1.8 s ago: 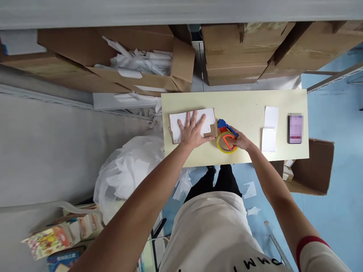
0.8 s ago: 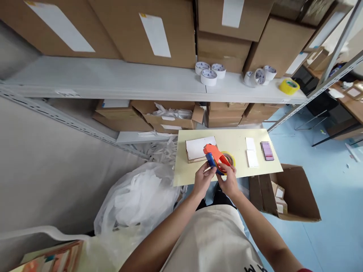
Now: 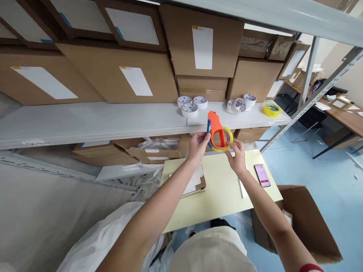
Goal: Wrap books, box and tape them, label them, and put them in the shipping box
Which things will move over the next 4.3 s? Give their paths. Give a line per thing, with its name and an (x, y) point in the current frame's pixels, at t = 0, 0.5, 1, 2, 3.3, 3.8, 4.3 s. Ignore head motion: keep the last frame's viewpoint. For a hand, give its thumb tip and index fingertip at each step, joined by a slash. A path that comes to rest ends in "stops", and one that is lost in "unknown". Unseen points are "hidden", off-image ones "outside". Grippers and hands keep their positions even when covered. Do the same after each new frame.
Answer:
orange and blue tape dispenser with yellow tape: (218, 134) (218, 110) stops
small taped cardboard box: (193, 181) (193, 181) (193, 181) (204, 195) (200, 195) (202, 193) (202, 193)
left hand: (211, 132)/(207, 134) (216, 109)/(213, 108) (167, 188)/(156, 189) (196, 205)/(185, 189) (223, 196)/(217, 183) (237, 199)/(233, 191) (243, 193)/(239, 193)
right hand: (226, 149)/(224, 142) (223, 119)/(221, 113) (215, 186)/(212, 175) (210, 210)/(215, 187) (245, 197)/(243, 183) (247, 200)/(241, 188) (251, 191)/(248, 195)

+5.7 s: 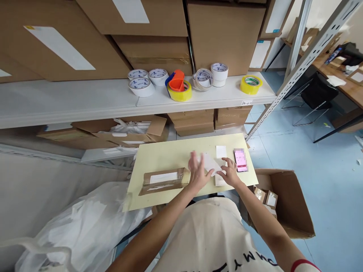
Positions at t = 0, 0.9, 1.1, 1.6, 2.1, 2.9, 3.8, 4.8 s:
white shipping label: (212, 164) (200, 173) (200, 173) (201, 171) (197, 171) (150, 179) (101, 205) (123, 199)
left hand: (213, 168)/(206, 154) (214, 170)/(212, 175) (214, 171)/(213, 176) (210, 162)/(210, 166) (196, 154)/(195, 158) (132, 199)/(146, 192) (92, 221)/(110, 219) (93, 203)/(94, 211)
right hand: (216, 171)/(219, 172) (213, 174)/(213, 177) (214, 174)/(214, 178) (217, 174)/(216, 175) (203, 172)/(209, 158) (145, 196)/(140, 193) (101, 221)/(104, 220) (123, 199)/(130, 204)

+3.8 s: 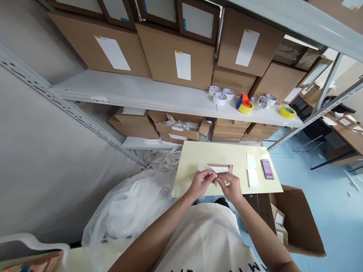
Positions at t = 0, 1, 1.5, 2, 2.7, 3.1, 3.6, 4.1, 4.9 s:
white shipping label: (208, 169) (213, 170) (234, 154) (223, 158) (216, 169) (218, 180) (218, 173) stops
label backing paper: hidden (202, 170) (167, 150) hidden hidden hidden hidden hidden hidden
left hand: (217, 174)/(215, 180) (199, 167)/(195, 175) (176, 149)/(173, 154) (195, 138)/(191, 133) (206, 168)/(205, 174) (208, 178)/(206, 185) (208, 172)/(207, 178) (206, 173)/(204, 179) (211, 193)/(216, 177)
right hand: (216, 177)/(213, 179) (221, 168)/(220, 174) (235, 159)/(233, 165) (231, 161)/(228, 166) (226, 173)/(225, 171) (227, 180)/(225, 182) (227, 173)/(225, 174) (225, 176)/(224, 175) (221, 187)/(222, 174)

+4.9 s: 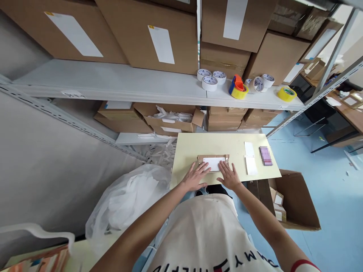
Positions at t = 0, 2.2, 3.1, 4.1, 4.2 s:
small taped cardboard box: (213, 163) (308, 197) (301, 201) hidden hidden
white shipping label: (214, 164) (305, 192) hidden hidden hidden
right hand: (217, 177)/(218, 164) (310, 209)/(318, 214) (274, 187)/(270, 182) (163, 229)/(165, 222) (153, 232)/(157, 227)

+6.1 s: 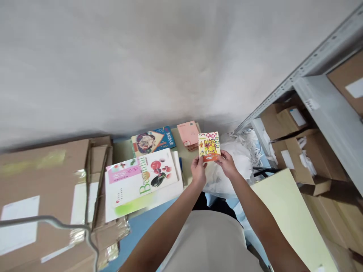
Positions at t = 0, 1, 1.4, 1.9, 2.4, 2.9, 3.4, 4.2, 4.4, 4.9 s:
small colorful book with blue back cover: (209, 147) outside outside outside outside outside outside outside outside outside
left hand: (201, 155)/(203, 156) (312, 263)/(296, 250) (310, 252)/(299, 238) (308, 239)/(296, 230) (319, 238)/(306, 232) (313, 244)/(302, 235) (313, 249)/(301, 240) (322, 262)/(311, 253) outside/(318, 263) outside/(319, 262)
right hand: (217, 155)/(217, 152) outside/(320, 255) (338, 268)/(325, 252) (332, 259)/(335, 246) (351, 258)/(335, 246) (354, 271)/(339, 253) outside/(344, 255) outside/(350, 265) outside outside

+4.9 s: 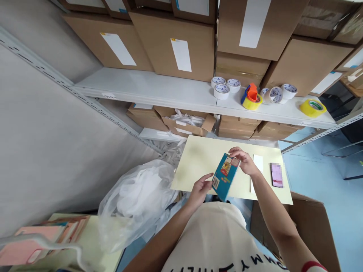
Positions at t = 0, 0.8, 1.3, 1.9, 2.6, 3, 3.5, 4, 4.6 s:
orange and blue tape dispenser with yellow tape: (251, 97) (251, 97) (251, 97) (251, 97) (251, 97) (251, 97) (251, 97) (248, 97) (247, 145)
small colorful book with blue back cover: (225, 177) (210, 162) (200, 159) (195, 156) (195, 149) stops
left hand: (214, 181)/(215, 176) (204, 168)/(205, 167) (189, 160)/(194, 161) (185, 159)/(188, 160) (189, 153)/(190, 153) (190, 153)/(188, 152) (209, 138)/(209, 134) unknown
right hand: (231, 162)/(230, 159) (221, 171)/(222, 163) (205, 170)/(209, 169) (196, 163)/(199, 164) (196, 159)/(198, 154) (196, 162)/(201, 153) (235, 138)/(242, 132) (251, 101)/(252, 100) (252, 157)/(255, 149)

